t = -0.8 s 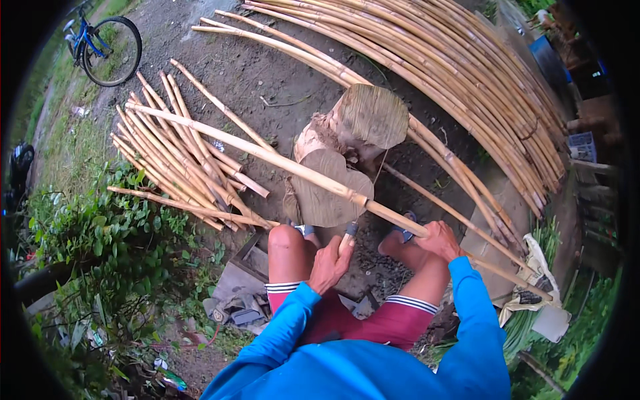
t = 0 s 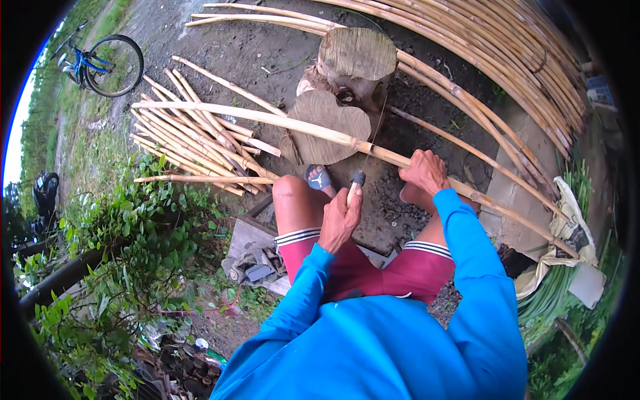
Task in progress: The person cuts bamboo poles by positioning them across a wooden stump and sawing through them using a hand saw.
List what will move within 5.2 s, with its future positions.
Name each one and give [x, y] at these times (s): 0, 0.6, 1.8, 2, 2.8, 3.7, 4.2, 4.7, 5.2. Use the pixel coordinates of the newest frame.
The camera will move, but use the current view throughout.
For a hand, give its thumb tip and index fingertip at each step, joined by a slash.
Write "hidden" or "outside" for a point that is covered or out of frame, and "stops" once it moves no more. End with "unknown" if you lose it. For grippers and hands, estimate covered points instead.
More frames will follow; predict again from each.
long bamboo pole: [360, 146] [363, 151] [389, 117] [390, 124] [393, 136] [380, 127] [379, 131] [389, 126] [391, 129]
hand saw with wooden handle: [360, 174] [359, 198] [380, 180] [378, 181] [363, 179] [368, 176] [380, 162] [379, 177] [374, 194]
left hand: [357, 190]/[348, 204] [356, 212]/[349, 225] [381, 199]/[370, 208] [378, 198]/[366, 202] [366, 196]/[359, 195] [364, 193]/[354, 203] [378, 177]/[364, 182] [375, 202]/[365, 200] [375, 214]/[366, 218]
right hand: [407, 170]/[416, 165] [411, 174]/[421, 171] [436, 155]/[441, 153] [431, 155]/[437, 154] [415, 154]/[417, 151] [414, 159]/[419, 161] [413, 157]/[418, 155] [428, 153]/[431, 152] [432, 160]/[435, 158]

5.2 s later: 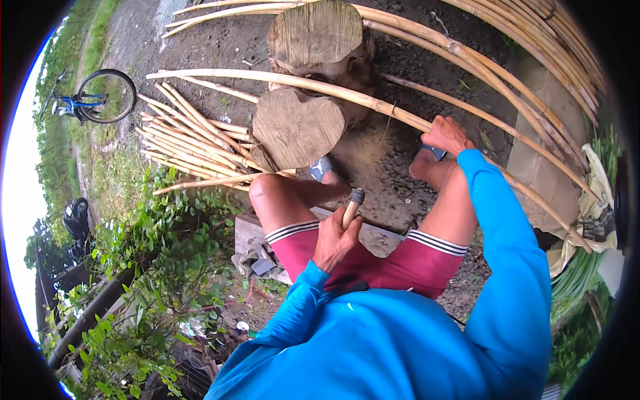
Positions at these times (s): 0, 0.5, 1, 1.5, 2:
hand saw with wooden handle: [359, 190] [381, 128] [367, 166] [365, 166] [378, 127]
left hand: [361, 214]/[353, 217] [372, 169]/[366, 173] [367, 183]/[360, 183] [368, 174]/[363, 176] [368, 163]/[363, 168]

